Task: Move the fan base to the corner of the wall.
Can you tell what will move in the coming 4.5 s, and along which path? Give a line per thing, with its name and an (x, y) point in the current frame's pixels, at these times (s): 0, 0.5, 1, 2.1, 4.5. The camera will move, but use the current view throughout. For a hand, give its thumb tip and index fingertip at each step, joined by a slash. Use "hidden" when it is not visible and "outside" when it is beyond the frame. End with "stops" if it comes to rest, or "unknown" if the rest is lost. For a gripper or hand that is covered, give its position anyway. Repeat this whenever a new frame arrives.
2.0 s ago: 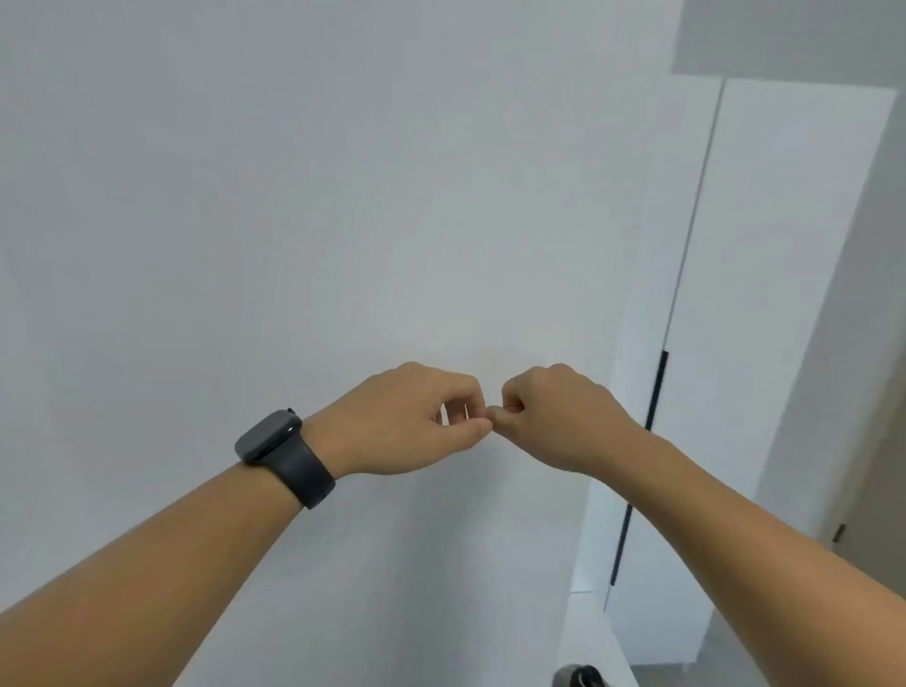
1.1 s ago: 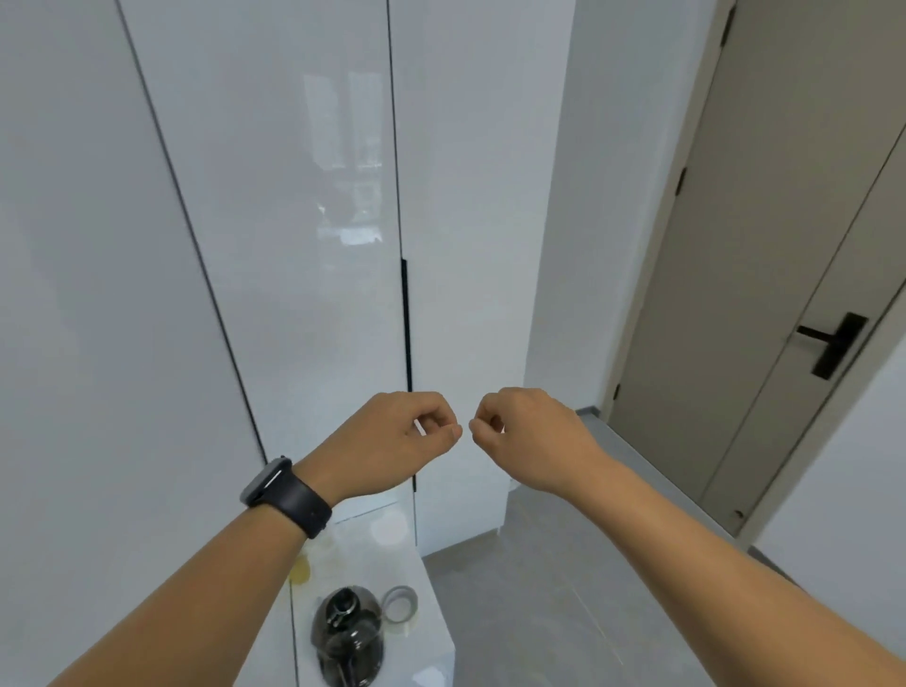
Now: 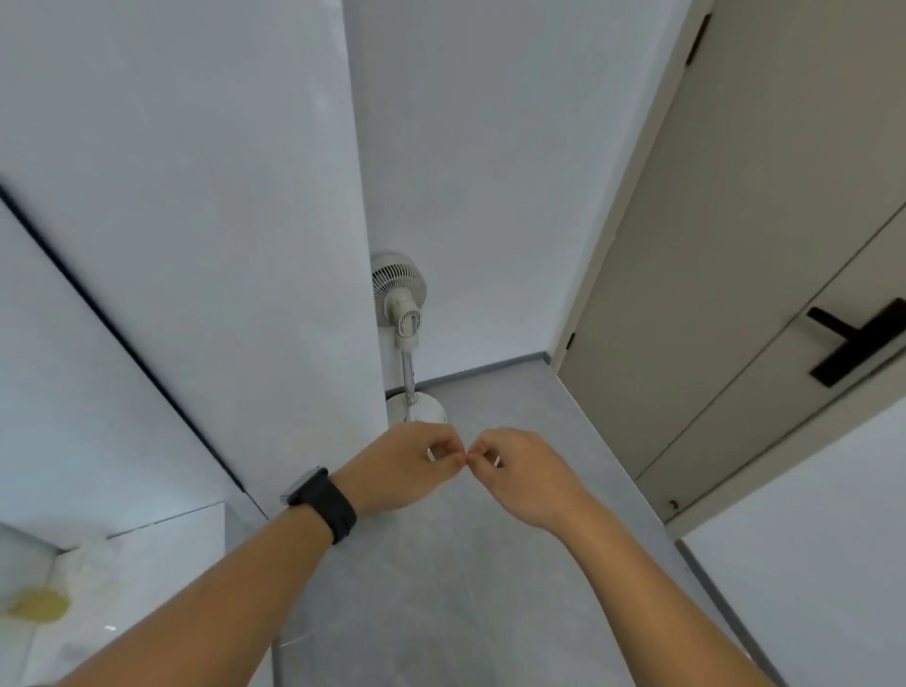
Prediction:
white pedestal fan: (406, 337) (406, 337) (406, 337) (406, 337) (384, 401)
left hand: (466, 453)/(464, 466) (495, 363)/(497, 374) (523, 263)/(526, 268) (452, 384)/(456, 389) (388, 451)/(397, 461)
right hand: (471, 453)/(470, 465) (511, 352)/(510, 363) (531, 254)/(529, 263) (483, 343)/(487, 347) (427, 393)/(429, 402)

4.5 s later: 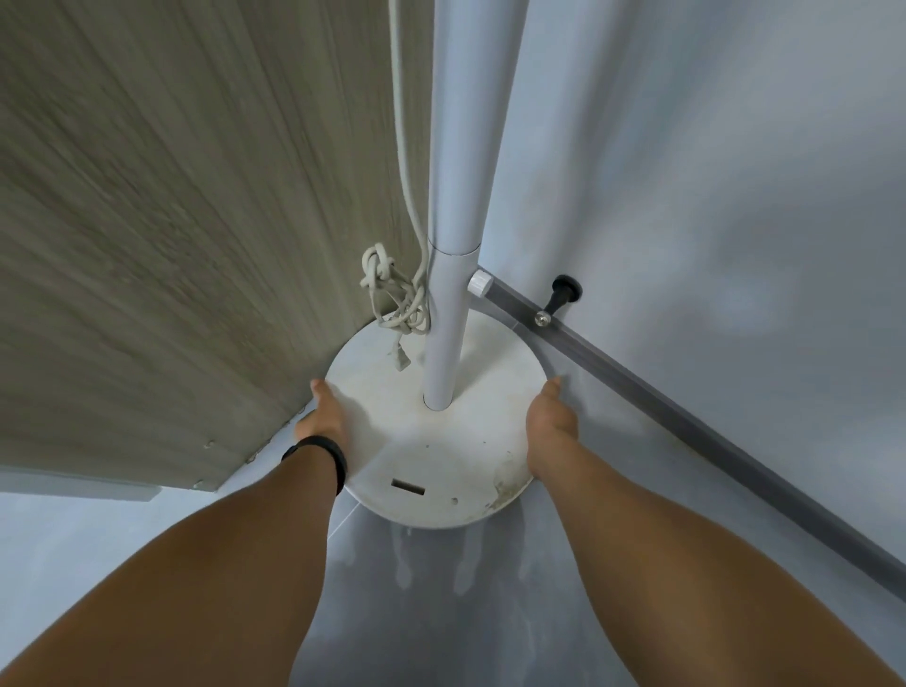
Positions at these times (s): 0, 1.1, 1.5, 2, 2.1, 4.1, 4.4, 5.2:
white pedestal fan: (450, 283) outside hidden hidden hidden hidden hidden hidden
fan power cord: (395, 295) outside hidden hidden hidden hidden hidden hidden

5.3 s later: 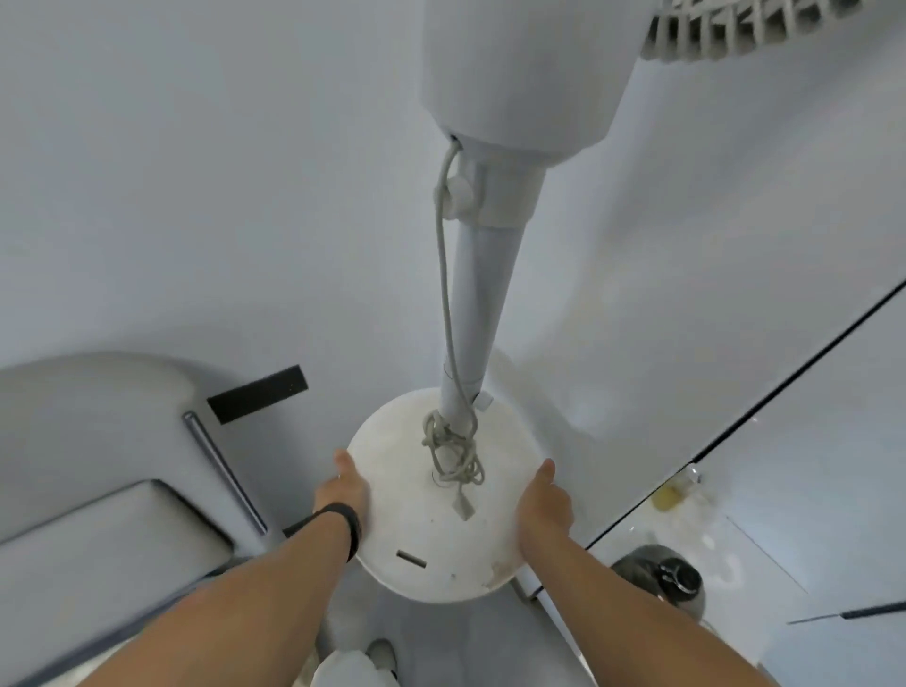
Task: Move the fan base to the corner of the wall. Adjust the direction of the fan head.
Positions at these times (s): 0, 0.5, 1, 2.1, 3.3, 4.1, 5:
white pedestal fan: (469, 347) (417, 334) (377, 386) (411, 453) (420, 477) (405, 434) (409, 428)
fan power cord: (453, 450) (369, 367) (355, 387) (389, 443) (393, 473) stops
left hand: (337, 448)/(348, 489) (311, 419)/(315, 461) (322, 448)/(318, 482) (352, 484)/(348, 502) (396, 489)/(391, 496) (386, 484)/(393, 484) (415, 439)/(395, 421)
right hand: (556, 464)/(534, 499) (498, 439)/(485, 471) (465, 476)/(452, 497) (445, 526)/(439, 541) (444, 508)/(451, 519) (417, 492)/(422, 483) (428, 462)/(433, 451)

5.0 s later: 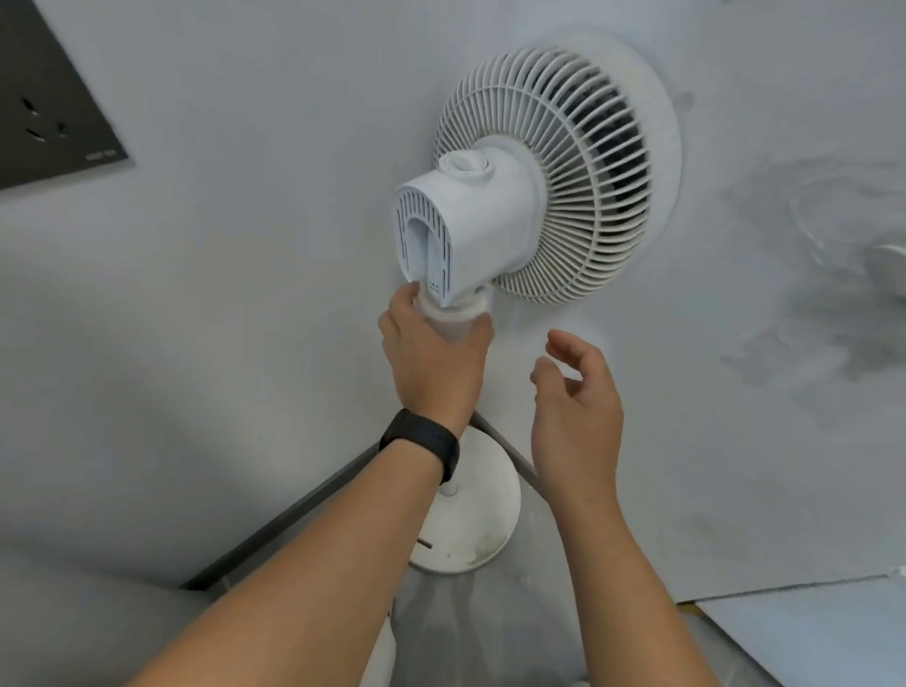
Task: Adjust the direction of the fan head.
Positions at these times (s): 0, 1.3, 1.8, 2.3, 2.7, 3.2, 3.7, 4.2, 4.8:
white pedestal fan: (467, 290) (499, 266) (502, 235) (590, 336) (544, 355) (468, 371) (443, 365) (431, 379) (407, 444)
left hand: (489, 311)/(423, 282) (562, 302)/(424, 190) (696, 351)/(510, 208) (615, 437)/(587, 223) (482, 346)/(475, 181) (297, 277)/(288, 226) (242, 261)/(290, 248) (244, 277)/(272, 244) (539, 631)/(569, 624)
right hand: (548, 358)/(554, 327) (517, 361)/(644, 305) (582, 409)/(624, 362) (754, 327)/(804, 279) (699, 303)/(728, 278) (690, 333)/(663, 325) (658, 388)/(642, 325) (633, 427)/(634, 361) (634, 475)/(622, 407)

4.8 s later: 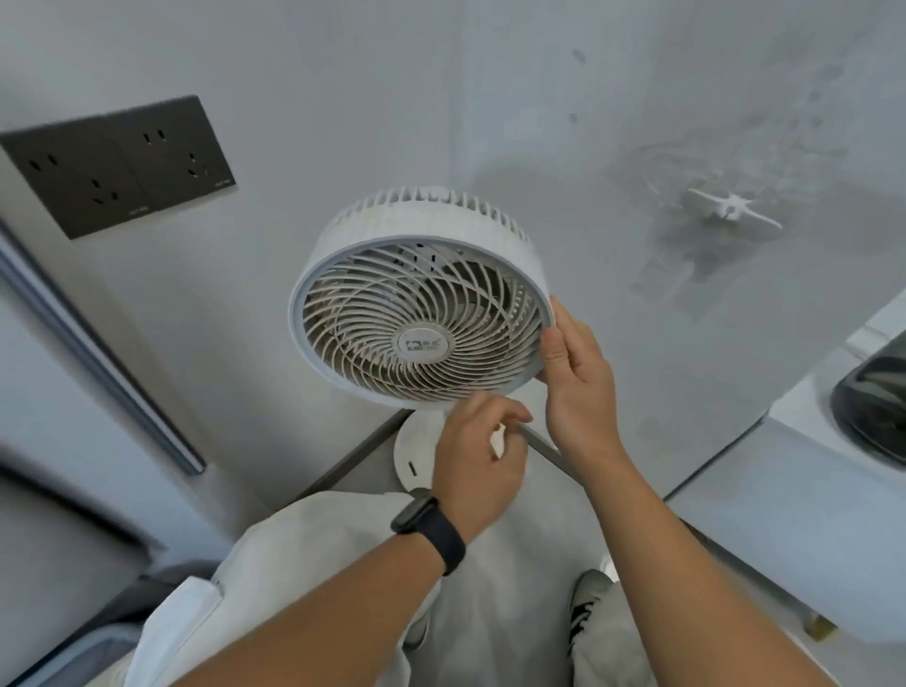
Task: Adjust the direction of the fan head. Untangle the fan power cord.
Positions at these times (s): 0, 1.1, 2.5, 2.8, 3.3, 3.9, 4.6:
white pedestal fan: (423, 333) (529, 313) stops
fan power cord: hidden (490, 391) (628, 387) (646, 376) (649, 360) (670, 373) (674, 385)
left hand: (512, 432)/(529, 425) (525, 419)/(503, 396) (636, 388)/(637, 383) (658, 390)/(661, 372) (680, 373)/(685, 374) (669, 368)/(678, 360) (673, 374)/(680, 372)
right hand: (550, 323)/(549, 300) (569, 454)/(561, 449) (691, 447)/(681, 426) (722, 397)/(703, 388) (705, 382)/(693, 373) (698, 377)/(685, 373) (688, 375)/(689, 377)

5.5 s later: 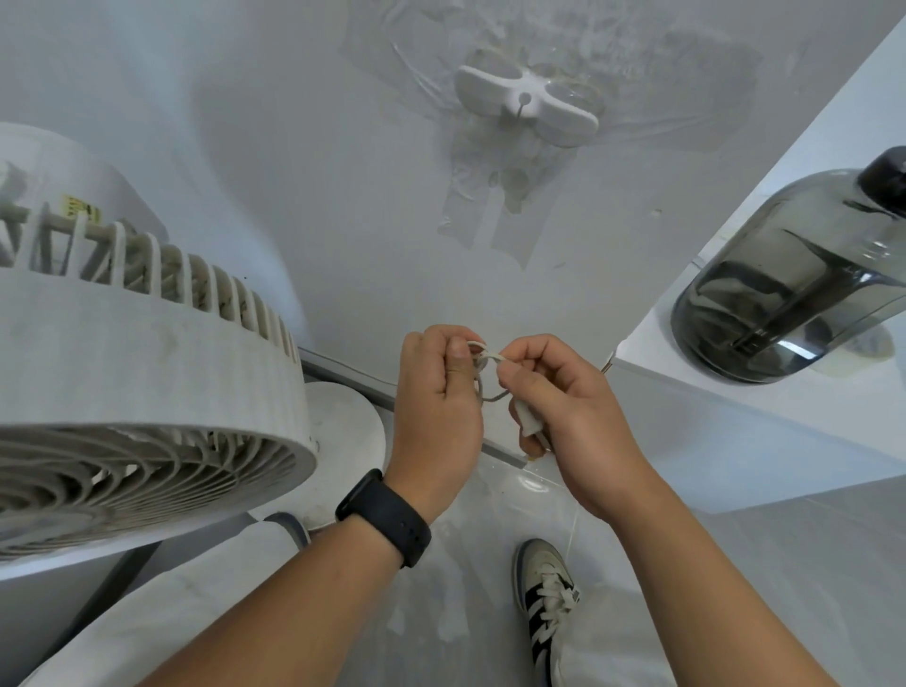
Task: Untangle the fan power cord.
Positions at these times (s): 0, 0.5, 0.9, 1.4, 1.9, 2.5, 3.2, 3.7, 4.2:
fan power cord: (488, 374) (489, 351) (497, 380) (479, 378) (485, 387) (490, 380) (488, 367) (497, 374) (495, 361)
left hand: (454, 338)/(482, 345) (470, 336)/(477, 313) (490, 351)/(495, 352) (442, 331)/(455, 344) (466, 323)/(476, 341) (457, 357)/(451, 315) (475, 348)/(470, 351) (491, 390)/(488, 357) (485, 370)/(485, 361)
right hand: (498, 370)/(500, 372) (509, 357)/(511, 350) (507, 373)/(505, 372) (500, 366)/(505, 367) (506, 393)/(507, 378) (558, 336)/(570, 320) (580, 354)/(561, 328) (548, 348)/(541, 334) (564, 342)/(552, 324)

